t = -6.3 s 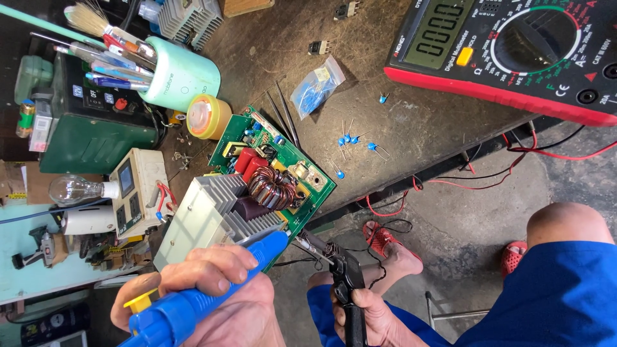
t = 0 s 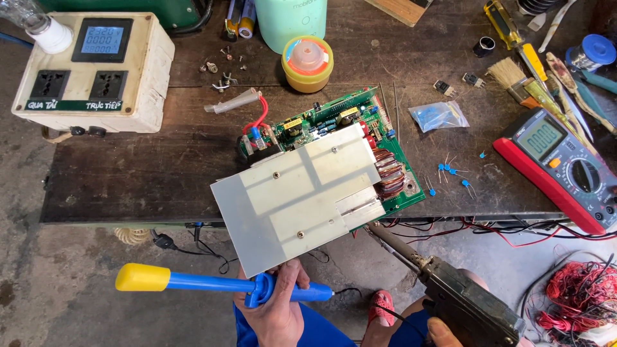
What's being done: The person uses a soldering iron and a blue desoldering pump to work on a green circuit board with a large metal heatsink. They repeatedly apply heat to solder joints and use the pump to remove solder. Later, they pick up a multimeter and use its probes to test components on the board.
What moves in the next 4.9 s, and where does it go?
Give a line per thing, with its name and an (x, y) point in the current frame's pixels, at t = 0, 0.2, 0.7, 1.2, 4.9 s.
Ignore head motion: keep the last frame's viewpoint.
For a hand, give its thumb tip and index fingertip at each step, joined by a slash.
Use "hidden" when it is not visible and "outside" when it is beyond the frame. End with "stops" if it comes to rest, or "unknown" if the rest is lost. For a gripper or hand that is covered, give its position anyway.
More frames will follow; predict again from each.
left hand: (292, 263)/(271, 242) (292, 264)/(278, 250) (292, 265)/(282, 249) (293, 266)/(275, 243) (289, 261)/(289, 264)
right hand: (433, 311)/(446, 277) (429, 314)/(455, 276) (437, 304)/(445, 292) (448, 298)/(446, 305) unknown

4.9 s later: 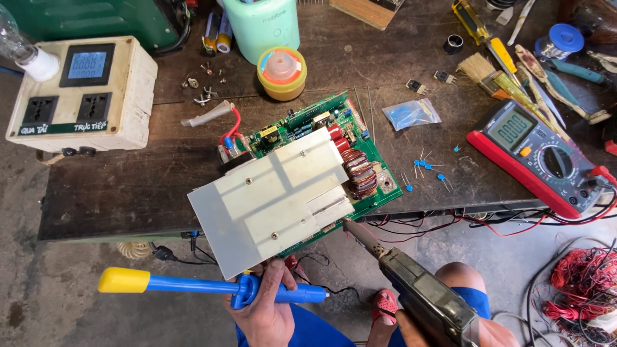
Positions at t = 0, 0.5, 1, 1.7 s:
blue desoldering pump with yellow cap: (241, 288) (240, 283) (231, 281) (222, 273)
black soldering gun: hidden hidden (444, 300) (405, 286)
green circuit board with metal heatsink: (292, 187) (289, 183) (280, 186) (279, 185)
left hand: (275, 263)/(276, 266) (276, 260)/(267, 270) (269, 260)/(269, 275) (265, 262)/(242, 232)

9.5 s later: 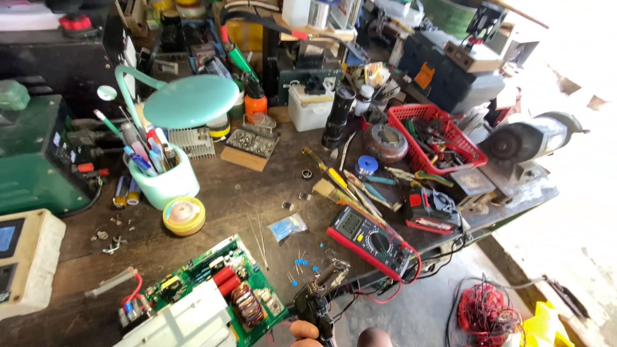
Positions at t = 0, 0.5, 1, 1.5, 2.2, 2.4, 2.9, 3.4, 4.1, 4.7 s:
green circuit board with metal heatsink: hidden hidden (213, 341) (210, 315) (208, 293) (209, 297) (206, 300) (212, 301) stops

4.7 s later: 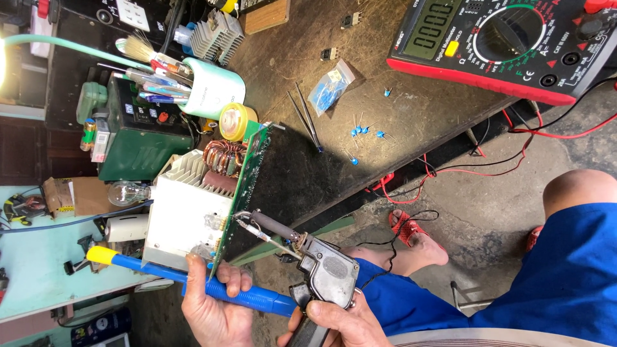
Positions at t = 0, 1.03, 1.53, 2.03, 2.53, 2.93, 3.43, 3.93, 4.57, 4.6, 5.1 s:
blue desoldering pump with yellow cap: (189, 280) (262, 293) (242, 303) (204, 321) (197, 292) (199, 284) (214, 277) (216, 269) (218, 280) (217, 281) (169, 295)
black soldering gun: (328, 272) (378, 256) (372, 253) (373, 258) (371, 259) (373, 259) (375, 259) (376, 261) stops
green circuit board with metal heatsink: (209, 200) (269, 212) (267, 207) stops
left hand: (192, 257)/(210, 265) (284, 270)/(280, 265) unknown
right hand: (308, 304)/(302, 296) (390, 270)/(373, 277) (384, 268)/(368, 275) (383, 272)/(368, 280) (381, 274)/(366, 282) (382, 274)/(365, 281) (383, 275)/(367, 282) (384, 276)/(368, 284) stops

